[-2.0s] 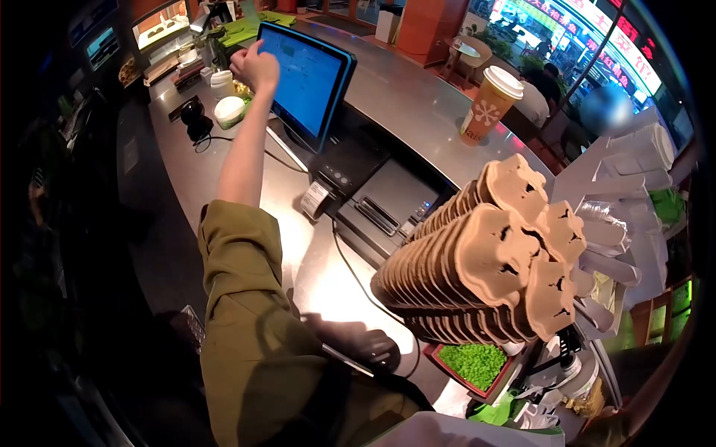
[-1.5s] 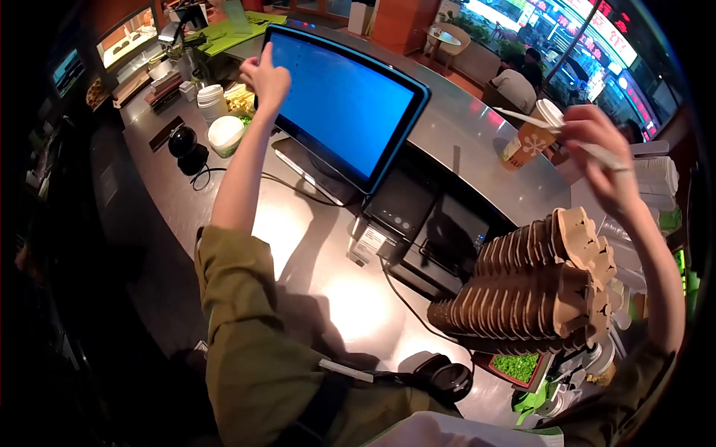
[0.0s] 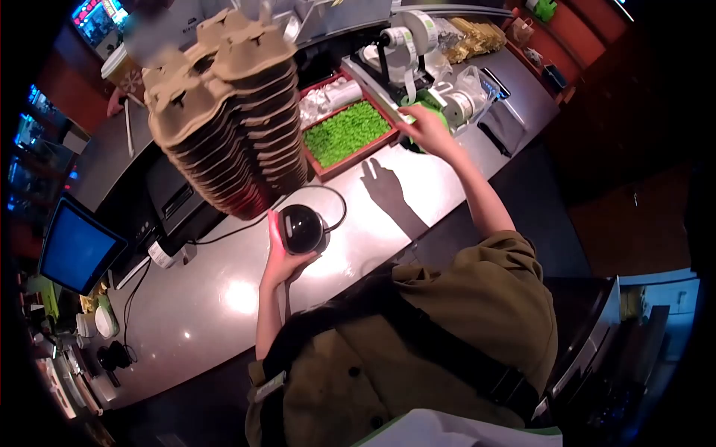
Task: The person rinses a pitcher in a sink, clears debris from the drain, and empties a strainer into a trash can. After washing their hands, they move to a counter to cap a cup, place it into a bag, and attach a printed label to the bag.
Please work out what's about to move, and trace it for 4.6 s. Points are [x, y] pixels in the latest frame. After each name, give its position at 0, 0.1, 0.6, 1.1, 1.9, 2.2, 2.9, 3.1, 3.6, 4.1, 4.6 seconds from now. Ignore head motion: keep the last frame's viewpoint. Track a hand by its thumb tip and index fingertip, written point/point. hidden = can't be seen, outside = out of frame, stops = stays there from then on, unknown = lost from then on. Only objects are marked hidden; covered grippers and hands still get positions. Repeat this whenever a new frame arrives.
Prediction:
black barcode scanner: [301, 229] [304, 226] [309, 224] [311, 211] stops
round translucent sealing paper: hidden hidden hidden hidden hidden hidden [399, 119] [343, 171] [305, 374] [272, 354] [265, 361]
white plastic cup lid: hidden hidden hidden hidden hidden hidden hidden hidden [272, 18] outside [256, 237]
left hand: [316, 254]/[273, 211] [322, 246]/[276, 209] [338, 228]/[284, 234] [340, 217]/[288, 214] [295, 225]/[273, 214] [324, 193]/[319, 179] [376, 130]/[355, 111] [321, 188]/[311, 182] [305, 394]/[302, 395] [273, 377]/[269, 374] [266, 388]/[261, 387]
right hand: [401, 125]/[403, 113] [400, 116]/[399, 107] [359, 86]/[363, 81] [403, 72]/[400, 65] [402, 77]/[406, 67] [417, 72]/[415, 67] [407, 85]/[402, 77] outside [264, 35]/[268, 30] outside [301, 254]/[226, 220]

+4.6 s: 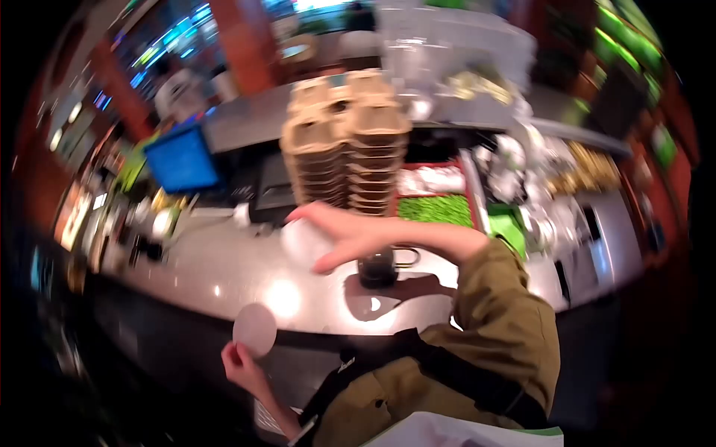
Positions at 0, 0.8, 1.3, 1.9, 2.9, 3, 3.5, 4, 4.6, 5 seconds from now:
round translucent sealing paper: [255, 330] [222, 292] [206, 417] outside [225, 268] [218, 267] hidden hidden hidden hidden
white plastic cup lid: [304, 241] [350, 267] [271, 330] [241, 325] [232, 247] [220, 254] [224, 268] [227, 270] [222, 268] [231, 255]
clear cup of iced tea: hidden hidden hidden [251, 287] [251, 287] [251, 287] [249, 282] [251, 284] [244, 283] [238, 272]
left hand: [239, 345]/[237, 342] [195, 304]/[191, 302] [192, 431]/[187, 430] outside [208, 274]/[205, 272] [208, 274]/[205, 271] [209, 275]/[210, 270] [214, 276]/[209, 266] [215, 266]/[215, 251] [244, 270]/[209, 254]
right hand: [324, 270]/[294, 220] [381, 278]/[339, 249] [268, 316]/[252, 315] [232, 313]/[226, 326] [217, 267]/[213, 233] [209, 272]/[197, 241] [217, 278]/[200, 257] [223, 282]/[204, 260] [215, 281]/[202, 255] [363, 280]/[345, 241]

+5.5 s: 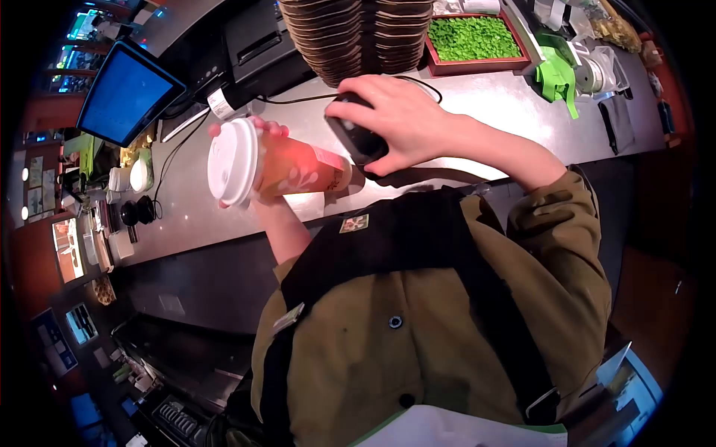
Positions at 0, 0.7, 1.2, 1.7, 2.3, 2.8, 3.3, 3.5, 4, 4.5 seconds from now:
black barcode scanner: [356, 131] [412, 124] [425, 119] stops
white plastic cup lid: [233, 162] [294, 132] [332, 114] [319, 106] [317, 97] stops
clear cup of iced tea: [293, 168] [333, 149] [349, 135] [348, 137] [348, 119] [340, 127] [338, 112] stops
small green lid stopper: hidden hidden hidden hidden [340, 104] [336, 107] [316, 89] hidden hidden hidden
green insulated bag with black handles: hidden hidden hidden hidden hidden hidden hidden hidden [451, 189] [451, 311]
left hand: [229, 206]/[216, 128] [282, 166]/[269, 101] [359, 150]/[301, 104] [357, 130]/[289, 106] [344, 114]/[291, 92] [339, 114]/[289, 85] [279, 219]/[262, 213] [330, 279]/[321, 270] [422, 261]/[416, 249] [432, 309]/[438, 292]
right hand: [376, 153]/[340, 106] [439, 147]/[407, 104] [451, 39]/[454, 33] [415, 60]/[405, 53] [340, 105]/[330, 101] [386, 126]/[378, 115] [463, 184]/[465, 177] [465, 166]/[467, 161] [479, 195]/[479, 192] [441, 244]/[437, 251]

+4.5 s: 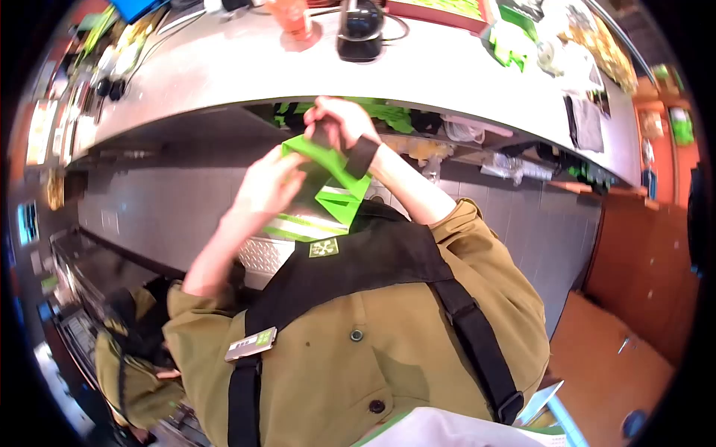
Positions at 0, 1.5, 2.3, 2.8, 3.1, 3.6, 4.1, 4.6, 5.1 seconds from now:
green insulated bag with black handles: [319, 192] [233, 180] [108, 259] [117, 293] [125, 291] [105, 261] [87, 266] [112, 226] [73, 151]
left hand: [295, 174]/[304, 150] [196, 201]/[198, 181] [110, 275]/[109, 270] [118, 297]/[121, 303] [120, 283]/[124, 291] [97, 255]/[102, 258] [92, 253]/[95, 257] [101, 209]/[105, 216] [63, 133]/[65, 122]
right hand: [323, 106]/[320, 118] [268, 171]/[267, 167] [83, 242]/[87, 244] [85, 294]/[88, 294] [100, 312]/[103, 309] [97, 320]/[99, 322] [80, 273]/[79, 271] [119, 233]/[126, 235] [65, 185]/[69, 172]

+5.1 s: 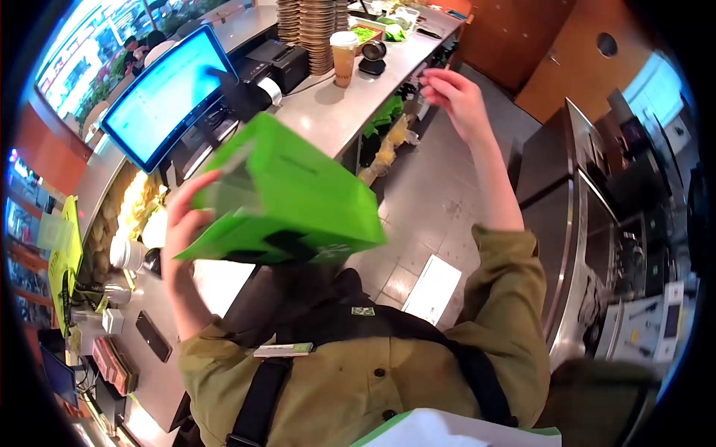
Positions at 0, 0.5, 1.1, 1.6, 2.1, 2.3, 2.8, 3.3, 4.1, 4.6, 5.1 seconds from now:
white plastic cup lid: [343, 39] [337, 45] outside [347, 22] [352, 26] [354, 28] [359, 32] [359, 32] [359, 32] hidden hidden
clear cup of iced tea: [343, 64] [341, 65] outside [344, 31] hidden hidden hidden hidden hidden hidden hidden
green insulated bag with black handles: [285, 199] [262, 73] [338, 22] [354, 16] [360, 8] [359, 11] [357, 15] [356, 33] [364, 12] [373, 4] [362, 3]
paper-wrapped straw: hidden hidden hidden hidden hidden hidden hidden hidden outside [371, 6] hidden
left hand: [207, 217]/[217, 174] [231, 84]/[222, 69] [325, 25]/[314, 15] [342, 15]/[326, 12] [356, 17]/[340, 9] [353, 22]/[338, 12] [349, 20]/[335, 8] [349, 24]/[332, 21] [373, 12]/[339, 10] [387, 4]/[371, 2] [376, 19]/[376, 13]
right hand: [431, 82]/[422, 75] [344, 52]/[327, 41] outside [360, 25]/[336, 19] [362, 51]/[340, 46] [358, 50]/[340, 46] outside outside outside [370, 1]/[366, 4] [370, 8]/[367, 7]

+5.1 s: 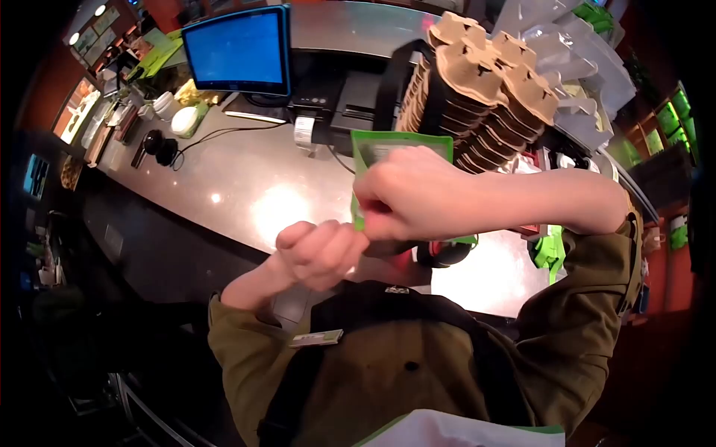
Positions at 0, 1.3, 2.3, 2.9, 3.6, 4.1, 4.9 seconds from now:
white plastic cup lid: hidden [388, 205] [434, 217] [412, 211] [434, 219] [440, 224] [395, 212]
green insulated bag with black handles: [401, 179] [387, 198] [412, 216] [397, 194] [410, 216] [419, 219] [406, 213]
paper-wrapped straw: hidden [361, 221] hidden [396, 231] hidden hidden [373, 232]
left hand: [344, 239]/[354, 230] [316, 216]/[290, 179] [248, 82]/[246, 73] [353, 231]/[357, 174] [260, 65]/[260, 44] [239, 89]/[234, 73] [362, 254]/[370, 192]
right hand: [382, 208]/[390, 199] [621, 236]/[621, 237] [498, 232]/[485, 212] [447, 232]/[451, 213] [460, 241]/[459, 227] [468, 257]/[466, 244] [446, 233]/[448, 209]

